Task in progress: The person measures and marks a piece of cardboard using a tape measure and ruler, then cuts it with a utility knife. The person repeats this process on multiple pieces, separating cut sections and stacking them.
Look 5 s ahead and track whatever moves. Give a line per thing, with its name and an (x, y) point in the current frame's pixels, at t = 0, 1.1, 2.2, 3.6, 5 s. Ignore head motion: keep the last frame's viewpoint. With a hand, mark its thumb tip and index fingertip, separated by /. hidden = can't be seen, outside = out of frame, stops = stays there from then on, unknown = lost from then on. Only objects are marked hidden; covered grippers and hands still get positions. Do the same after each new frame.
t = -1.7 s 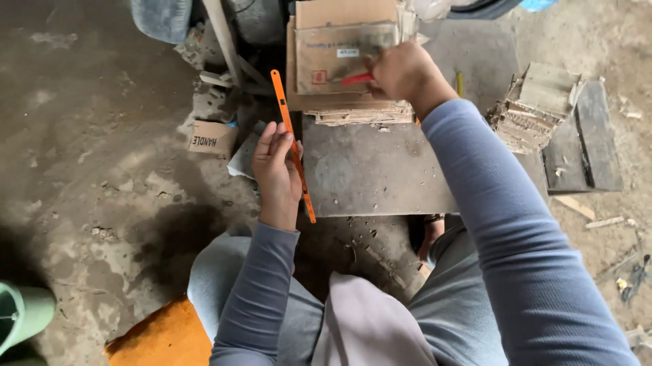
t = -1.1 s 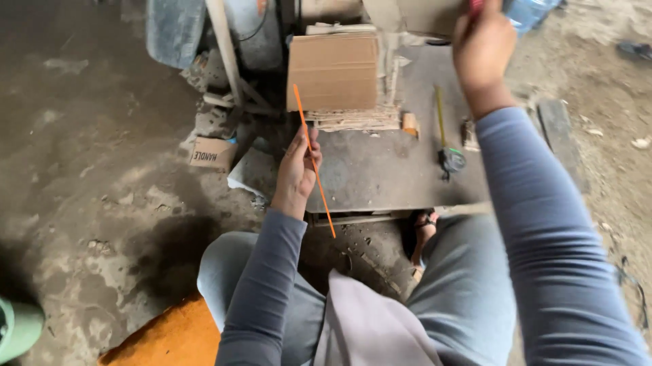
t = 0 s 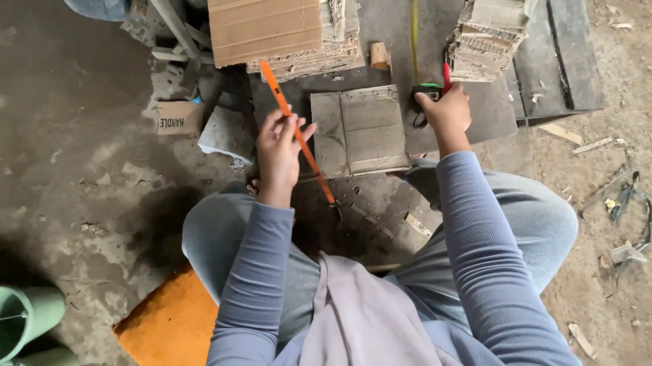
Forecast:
orange hacksaw blade: (298, 134) (364, 138) (368, 124) (367, 134) (365, 135)
red utility knife: (446, 78) (507, 137) (413, 119) (435, 111) (371, 119)
green and black tape measure: (426, 96) (480, 153) (432, 117) (429, 107) (449, 93)
left hand: (292, 117)/(289, 106) (385, 174)/(374, 122) (363, 187)/(390, 160) (388, 199)/(386, 158) (371, 145)/(358, 96)
right hand: (415, 96)/(447, 93) (468, 163)/(479, 144) (425, 118)/(415, 109) (428, 115)/(434, 97) (372, 132)/(373, 133)

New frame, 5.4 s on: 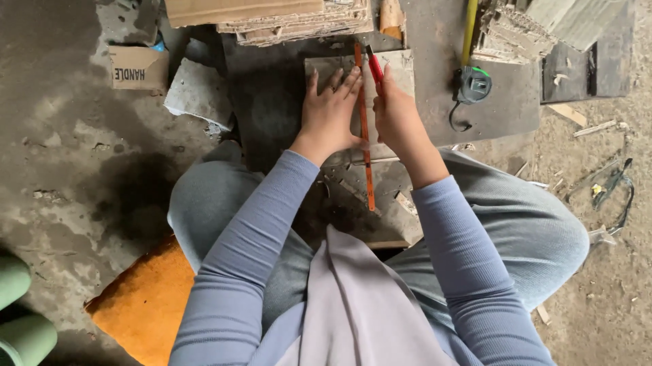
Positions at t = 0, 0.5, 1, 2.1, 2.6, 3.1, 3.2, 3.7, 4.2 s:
red utility knife: (376, 69) (366, 68) (367, 80) (369, 75) (369, 76) (367, 78) (368, 78) (371, 105) (367, 75)
left hand: (369, 149)/(361, 76) (370, 148)/(359, 76) (365, 144)/(364, 78) (374, 148)/(360, 78) (369, 143)/(362, 78) (361, 139)/(364, 79) (360, 139)/(364, 77) (363, 141)/(362, 80) (363, 146)/(363, 80)
right hand: (381, 99)/(388, 65) (373, 98)/(374, 64) (372, 121)/(375, 79) (371, 108)/(375, 69) (372, 109)/(376, 71) (361, 111)/(373, 75) (365, 111)/(374, 75) (367, 140)/(380, 102) (372, 115)/(374, 72)

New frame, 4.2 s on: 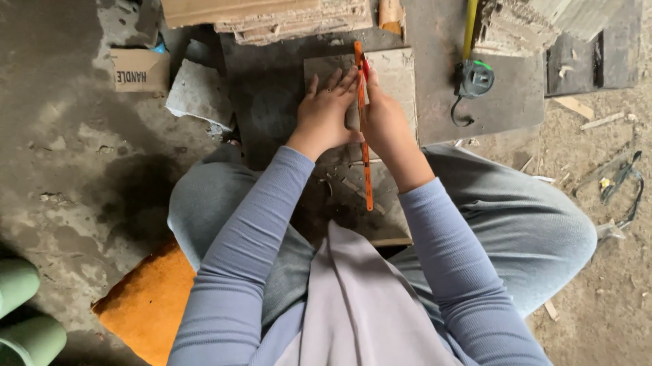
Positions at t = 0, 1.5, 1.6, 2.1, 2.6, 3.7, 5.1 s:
red utility knife: (366, 69) (376, 90) (375, 89) (373, 105) (383, 156) (373, 122) (376, 154)
right hand: (372, 110)/(374, 66) (371, 122)/(378, 87) (366, 124)/(375, 87) (368, 141)/(376, 103) (387, 189)/(386, 154) (371, 156)/(375, 122) (381, 190)/(382, 151)

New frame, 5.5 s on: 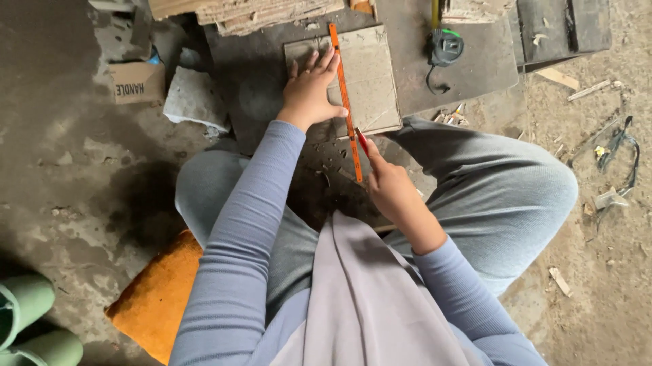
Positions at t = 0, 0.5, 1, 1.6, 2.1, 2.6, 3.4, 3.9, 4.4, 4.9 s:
orange hacksaw blade: (346, 104) (341, 92) (339, 85) (339, 83) (340, 87) stops
red utility knife: (364, 143) (388, 85) (355, 107) (351, 102) (355, 122) (361, 136) (360, 125) (378, 131) (369, 32) (358, 36)
left hand: (347, 114)/(337, 53) (344, 100)/(326, 41) (342, 94)/(325, 34) (343, 95)/(326, 37) (341, 100)/(326, 38) stops
right hand: (375, 175)/(364, 136) (386, 109)/(383, 99) (365, 146)/(360, 101) (360, 141)/(358, 104) (364, 161)/(360, 126) (372, 173)/(370, 136) (369, 165)/(365, 128) (393, 169)/(382, 122) (368, 60)/(382, 50) (356, 60)/(373, 55)

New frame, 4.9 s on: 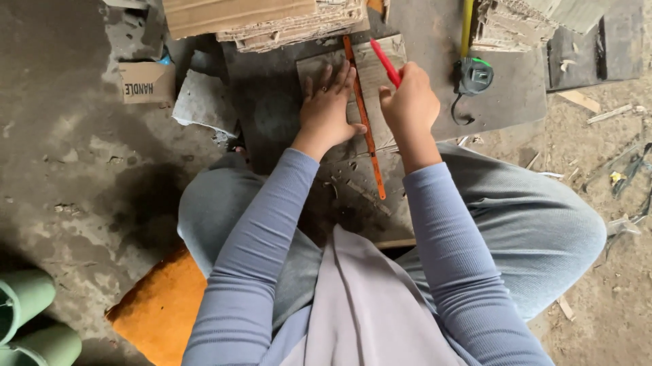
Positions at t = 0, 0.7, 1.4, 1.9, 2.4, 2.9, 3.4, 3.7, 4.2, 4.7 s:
orange hacksaw blade: (365, 117) (365, 115) (369, 121) (368, 121) (294, 166) (295, 154) (355, 133) (357, 137) (354, 118) (349, 142)
red utility knife: (385, 63) (466, 90) (543, 137) (465, 145) (363, 124) (414, 72) (414, 83) (391, 159) (389, 150) (376, 173)
worn cardboard sheet with dark crease: (332, 105) (332, 105) (332, 105) (332, 105) (333, 102) (347, 109) (347, 111) stops
pale rectangular cardboard strip: (385, 94) (422, 98) (494, 105) (430, 55) stops
left hand: (366, 130)/(353, 67) (370, 129)/(354, 67) (371, 133)/(357, 70) (384, 175)/(401, 168) (305, 225)/(325, 215) (310, 215)/(330, 212) (364, 194)/(366, 187) (369, 194)/(370, 191) (356, 168)/(348, 167) (346, 147)/(344, 105)
right hand: (382, 87)/(399, 84) (439, 106)/(455, 114) (512, 129)/(513, 136) (448, 147)/(444, 150) (341, 154)/(374, 138) (387, 112)/(407, 99) (393, 107)/(408, 106) (367, 179)/(380, 184) (354, 178)/(373, 177) (352, 202)/(369, 199)

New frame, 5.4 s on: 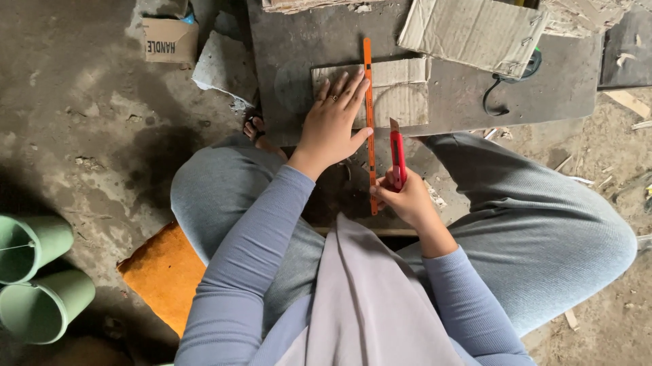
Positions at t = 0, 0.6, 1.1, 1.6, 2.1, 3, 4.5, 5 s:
red utility knife: (397, 157) (394, 158) (410, 124) (379, 86) (377, 82) (380, 151) (376, 88) (381, 133)
right hand: (374, 189)/(390, 185) (371, 188)/(393, 187) (400, 149)/(400, 133) (377, 134)/(388, 86) (382, 125)/(385, 85) (384, 193)/(386, 157) (375, 135)/(381, 93) (383, 177)/(386, 138)

